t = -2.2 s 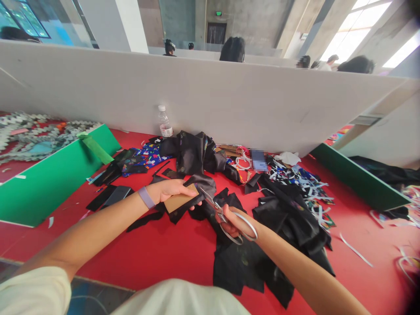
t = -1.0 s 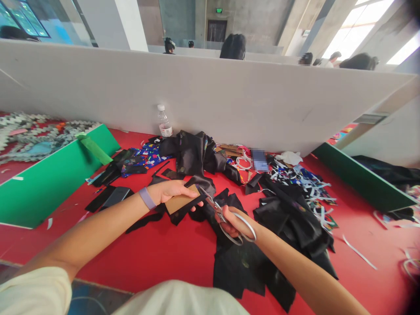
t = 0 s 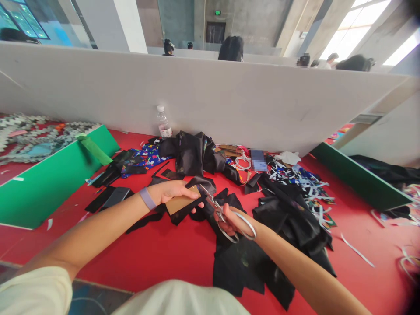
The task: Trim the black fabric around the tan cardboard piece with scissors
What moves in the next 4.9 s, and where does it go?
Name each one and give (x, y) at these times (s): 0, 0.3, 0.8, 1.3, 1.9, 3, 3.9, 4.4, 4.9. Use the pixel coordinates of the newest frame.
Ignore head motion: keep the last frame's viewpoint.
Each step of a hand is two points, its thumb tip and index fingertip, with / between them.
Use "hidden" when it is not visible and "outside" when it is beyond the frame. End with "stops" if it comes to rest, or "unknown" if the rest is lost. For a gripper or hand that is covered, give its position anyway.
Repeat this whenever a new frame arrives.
tan cardboard piece: (182, 199) (183, 200) (184, 200) (183, 201) (185, 202) (185, 204) (186, 205) stops
black fabric piece with printed pattern: (188, 207) (188, 207) (189, 207) (189, 208) (189, 209) (190, 211) (190, 213) (190, 215) (190, 217)
left hand: (199, 197)/(202, 198) (199, 197)/(203, 199) (200, 198)/(204, 200) (201, 198)/(203, 199) (201, 199)/(204, 200) (203, 201)/(206, 202) (204, 204)/(207, 205) (205, 206)/(208, 209) (204, 208)/(209, 211)

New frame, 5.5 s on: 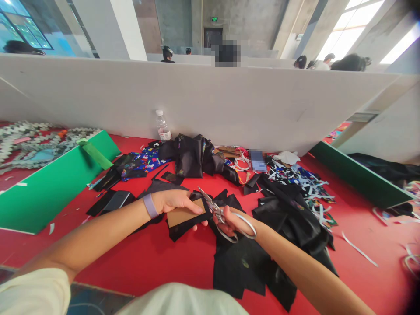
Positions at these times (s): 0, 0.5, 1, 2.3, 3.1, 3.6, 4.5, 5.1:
metal scissors with white handles: (224, 216) (223, 216) (223, 217) (221, 218) (220, 195) (219, 195) (222, 191) (224, 189)
tan cardboard piece: (186, 213) (186, 214) (186, 215) (186, 219) (189, 220) (197, 216) (195, 192) (201, 204)
black fabric piece with printed pattern: (189, 221) (190, 222) (189, 224) (189, 227) (193, 228) (197, 225) (196, 198) (201, 206)
left hand: (204, 213)/(210, 216) (204, 215)/(209, 218) (205, 217)/(208, 220) (206, 222)/(209, 225) (210, 219)/(208, 220) (204, 216)/(201, 219) (196, 189)/(197, 181) (203, 199)/(204, 192)
right hand: (226, 206)/(217, 224) (228, 207)/(216, 225) (228, 209)/(219, 226) (226, 209)/(215, 226) (205, 210)/(211, 198) (209, 210)/(210, 202) unknown

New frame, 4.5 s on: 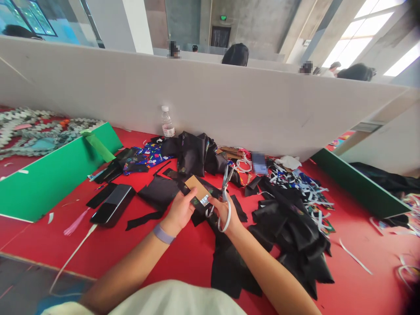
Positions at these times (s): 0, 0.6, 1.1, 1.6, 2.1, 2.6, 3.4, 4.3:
tan cardboard piece: (199, 191) (204, 203) (204, 209) (206, 202) (207, 202) (209, 212) (210, 209) (203, 203)
black fabric piece with printed pattern: (199, 197) (203, 205) (205, 210) (208, 203) (209, 205) (205, 208) (212, 212) (205, 205)
left hand: (200, 188)/(200, 180) (206, 198)/(207, 191) (209, 203)/(210, 195) (202, 192)/(212, 193) (200, 195)/(209, 192) (206, 201)/(211, 199) (215, 211)/(215, 204) (209, 202)/(209, 195)

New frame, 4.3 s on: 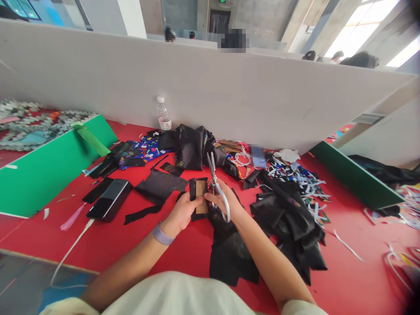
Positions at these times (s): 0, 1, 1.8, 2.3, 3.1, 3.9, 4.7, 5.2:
metal scissors with white handles: (216, 185) (224, 181) (225, 181) (223, 181) (210, 211) stops
tan cardboard piece: (201, 197) (198, 195) (199, 194) (197, 197) (179, 175) (175, 176) stops
black fabric piece with printed pattern: (203, 199) (204, 197) (204, 196) (203, 198) (188, 178) stops
left hand: (207, 196)/(207, 189) (203, 193)/(205, 186) (206, 195)/(206, 189) (207, 196)/(206, 191) (189, 173)/(190, 170) (185, 174)/(185, 170) stops
right hand: (206, 195)/(209, 188) (211, 190)/(213, 183) (212, 189)/(214, 183) (211, 191)/(213, 185) (209, 200)/(200, 213) (210, 201)/(200, 218) stops

